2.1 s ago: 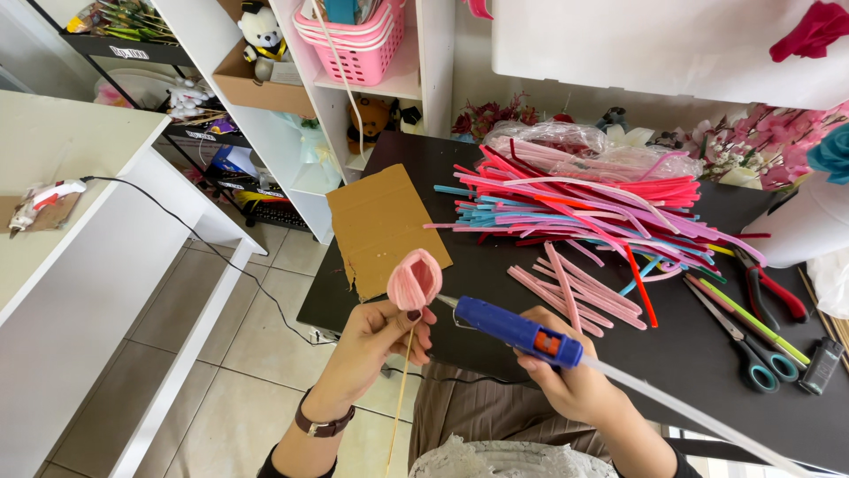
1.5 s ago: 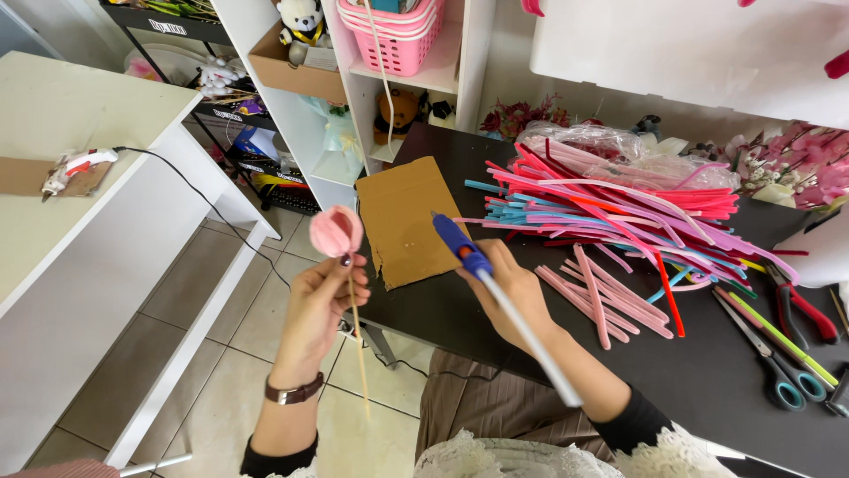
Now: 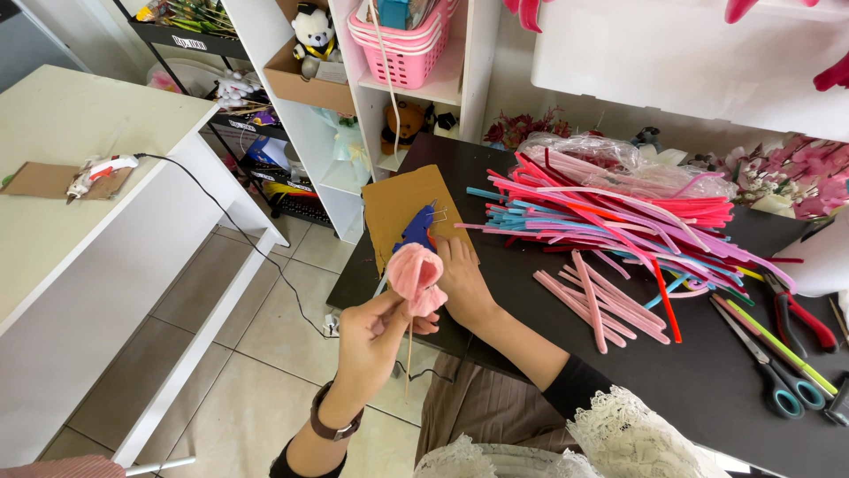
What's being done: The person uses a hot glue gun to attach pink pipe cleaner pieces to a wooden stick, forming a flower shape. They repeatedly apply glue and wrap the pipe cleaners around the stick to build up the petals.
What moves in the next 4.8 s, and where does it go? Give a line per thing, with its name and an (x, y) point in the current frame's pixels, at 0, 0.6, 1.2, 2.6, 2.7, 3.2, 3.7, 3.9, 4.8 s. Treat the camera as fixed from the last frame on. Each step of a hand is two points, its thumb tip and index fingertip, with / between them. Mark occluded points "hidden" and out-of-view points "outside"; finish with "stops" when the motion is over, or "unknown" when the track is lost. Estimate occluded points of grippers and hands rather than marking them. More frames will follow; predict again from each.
pink pipe cleaner flower on wooden stick: (415, 280) (397, 295) (458, 308) (473, 317) stops
blue hot glue gun: (419, 231) (577, 272) (613, 377) (566, 369) (567, 367) (571, 377) (574, 383) (578, 385) (589, 386)
left hand: (414, 303)/(430, 295) (372, 296)/(384, 306) (442, 305)/(453, 323) (450, 308)/(459, 322) (446, 308)/(456, 323) (441, 309)/(458, 321) (446, 308)/(463, 320) (447, 307)/(463, 320) (453, 307)/(462, 321)
right hand: (430, 268)/(434, 243) (577, 313)/(549, 283) (619, 420)/(577, 372) (546, 413)/(545, 370) (545, 413)/(546, 368) (549, 422)/(552, 376) (545, 416)/(556, 379) (555, 417)/(558, 381) (573, 426)/(571, 382)

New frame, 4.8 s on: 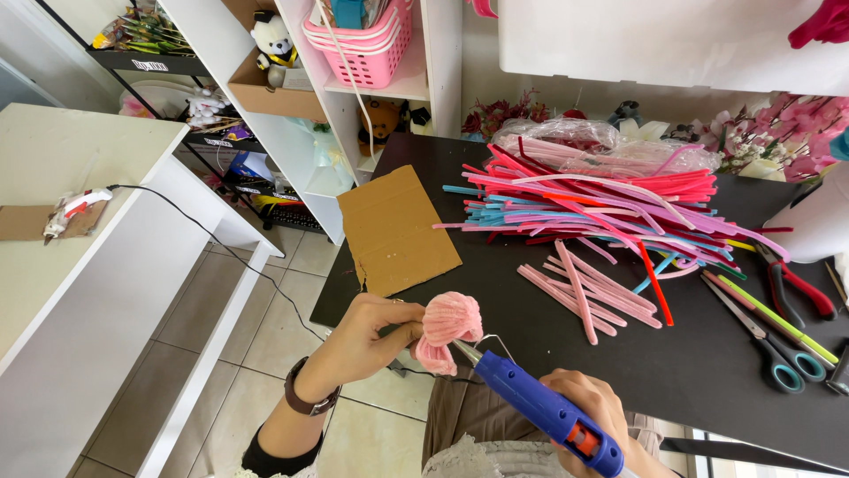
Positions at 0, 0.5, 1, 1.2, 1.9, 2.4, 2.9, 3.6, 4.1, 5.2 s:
pink pipe cleaner flower on wooden stick: (447, 327) (441, 323) (431, 312) (403, 272) (261, 204) (329, 227) (382, 241) (451, 251) (514, 275) (558, 286)
blue hot glue gun: (545, 409) (554, 397) (547, 393) (529, 363) (386, 240) (397, 248) (412, 252) stops
left hand: (420, 322)/(430, 336) (415, 320)/(428, 331) (404, 317)/(415, 337) (395, 288)/(405, 308) (261, 227)/(278, 235) (326, 251)/(342, 259) (381, 263)/(394, 279) (452, 272)/(460, 298) (510, 295)/(529, 303) (553, 304)/(564, 315)
right hand: (554, 433)/(551, 386) (567, 432)/(554, 380) (558, 424)/(551, 376) (543, 395)/(533, 350) (411, 257)/(405, 239) (406, 288)/(403, 245) (485, 255)/(472, 244) (490, 254)/(485, 246) (581, 310)/(598, 297) (573, 314)/(599, 299)

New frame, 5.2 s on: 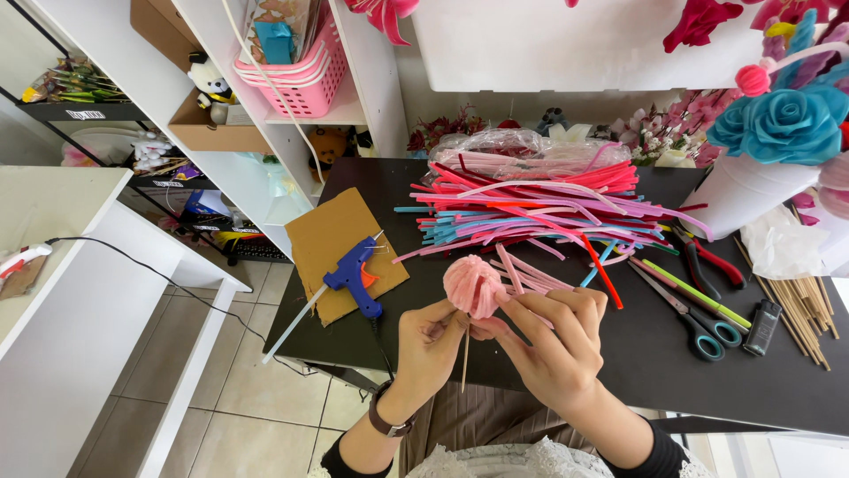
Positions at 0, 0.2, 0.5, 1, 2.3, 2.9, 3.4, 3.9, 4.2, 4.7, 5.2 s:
pink pipe cleaner flower on wooden stick: (472, 291) (472, 288) (473, 287) (472, 287) (503, 313) (502, 316) (500, 320) (503, 320) (505, 318) (508, 307) (508, 299)
left hand: (473, 308)/(487, 317) (471, 305)/(486, 314) (468, 304)/(487, 318) (468, 305)/(486, 319) (491, 341)/(495, 360) (489, 344)/(494, 363) (491, 348)/(494, 370) (497, 348)/(501, 372) (494, 349)/(507, 368) (505, 336)/(506, 368) (505, 325)/(519, 350)
right hand: (484, 315)/(503, 299) (487, 313)/(498, 299) (501, 310)/(497, 307) (489, 310)/(495, 290) (516, 316)/(524, 312) (512, 325)/(510, 304) (510, 332)/(498, 314) (539, 318)/(511, 319) (542, 333)/(520, 326) (538, 341)/(523, 329) (536, 327)/(526, 325)

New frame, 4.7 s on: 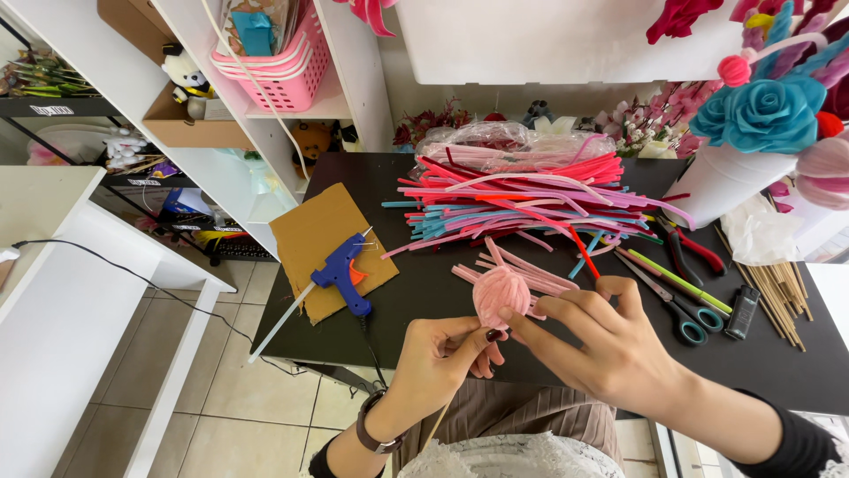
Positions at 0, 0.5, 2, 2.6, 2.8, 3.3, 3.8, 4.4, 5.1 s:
pink pipe cleaner flower on wooden stick: (500, 300) (501, 292) (468, 341) (480, 354) (479, 352) (501, 283) (525, 269) (523, 273) (525, 278)
left hand: (497, 329)/(499, 361) (498, 319)/(512, 343) (487, 355)/(443, 360) (498, 365)/(455, 368) (492, 355)/(455, 368) (503, 309)/(522, 315) (505, 307)/(488, 271) (508, 295)/(507, 288) (515, 299)/(510, 284)
right hand: (531, 333)/(516, 322) (529, 319)/(519, 318) (492, 362)/(537, 362) (506, 376)/(514, 359) (507, 372)/(513, 357) (527, 293)/(531, 279) (551, 272)/(553, 261) (538, 289)/(548, 278) (536, 303)/(550, 287)

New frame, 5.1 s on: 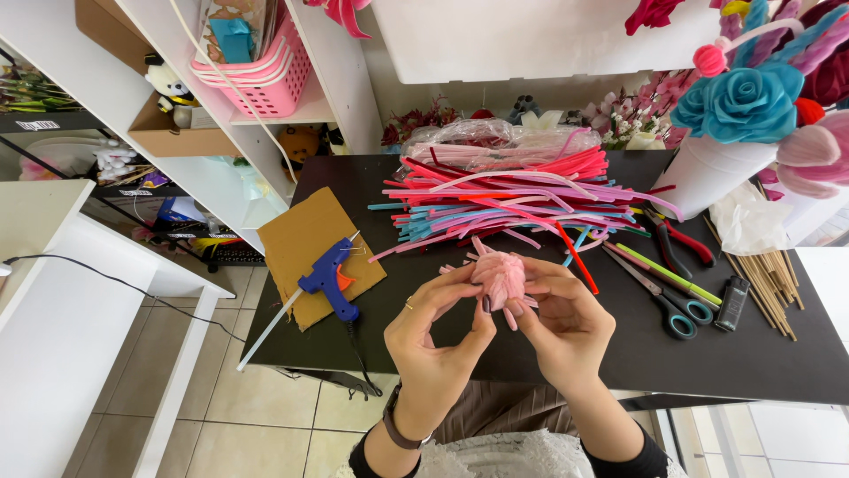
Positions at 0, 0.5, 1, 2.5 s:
pink pipe cleaner flower on wooden stick: (499, 281) (497, 286) (515, 267) (504, 262)
left hand: (487, 304)/(481, 290) (481, 311)/(476, 289) (285, 424)/(290, 408) (495, 290)/(487, 280)
right hand: (513, 306)/(526, 289) (513, 310)/(526, 293) (541, 269)/(540, 264) (528, 271)/(530, 265)

